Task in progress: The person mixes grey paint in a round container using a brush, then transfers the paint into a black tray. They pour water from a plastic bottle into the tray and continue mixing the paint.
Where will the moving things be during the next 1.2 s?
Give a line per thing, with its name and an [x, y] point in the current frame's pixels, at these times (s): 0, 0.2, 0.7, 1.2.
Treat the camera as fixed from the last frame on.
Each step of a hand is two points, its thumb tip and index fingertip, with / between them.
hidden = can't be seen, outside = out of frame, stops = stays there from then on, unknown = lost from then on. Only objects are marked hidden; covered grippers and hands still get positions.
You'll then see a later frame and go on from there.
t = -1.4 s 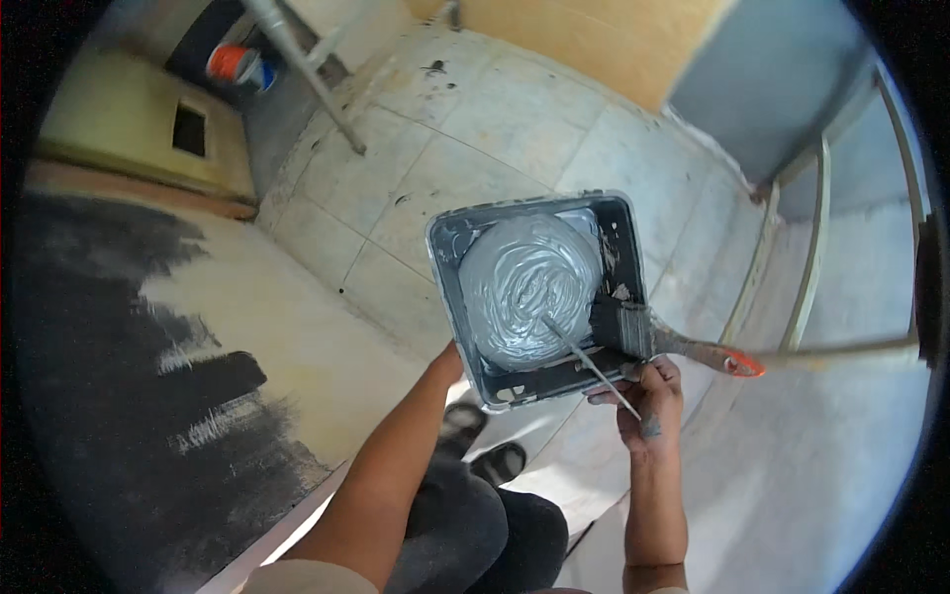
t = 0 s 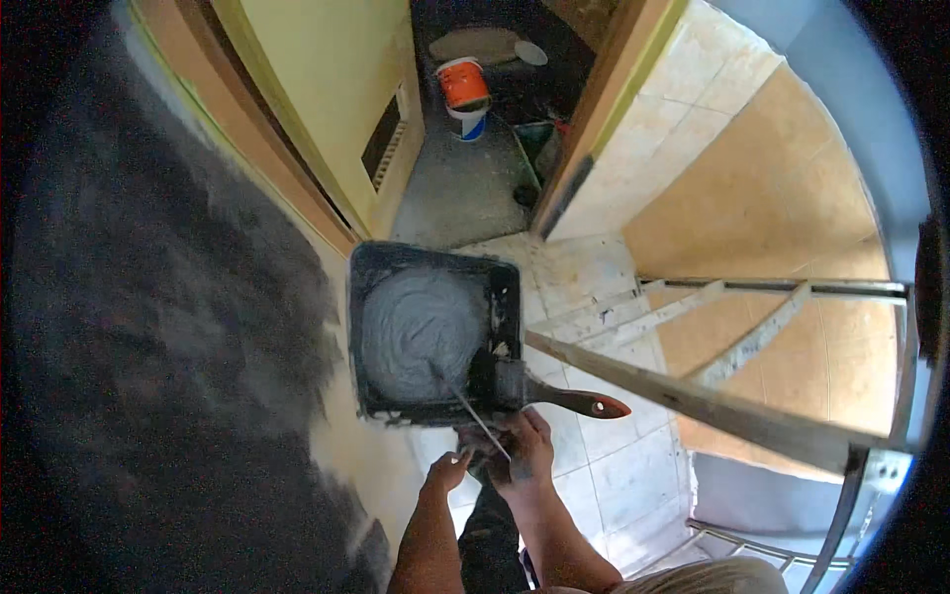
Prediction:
black paint tray with brush and stirrer: [435, 334] [424, 230] [477, 92] [476, 52]
left hand: [462, 446]/[444, 449] [435, 387]/[419, 397] [428, 266]/[423, 270] [472, 87]/[451, 98]
right hand: [494, 409]/[483, 400] [482, 316]/[470, 303] [519, 143]/[508, 139] [512, 77]/[508, 77]

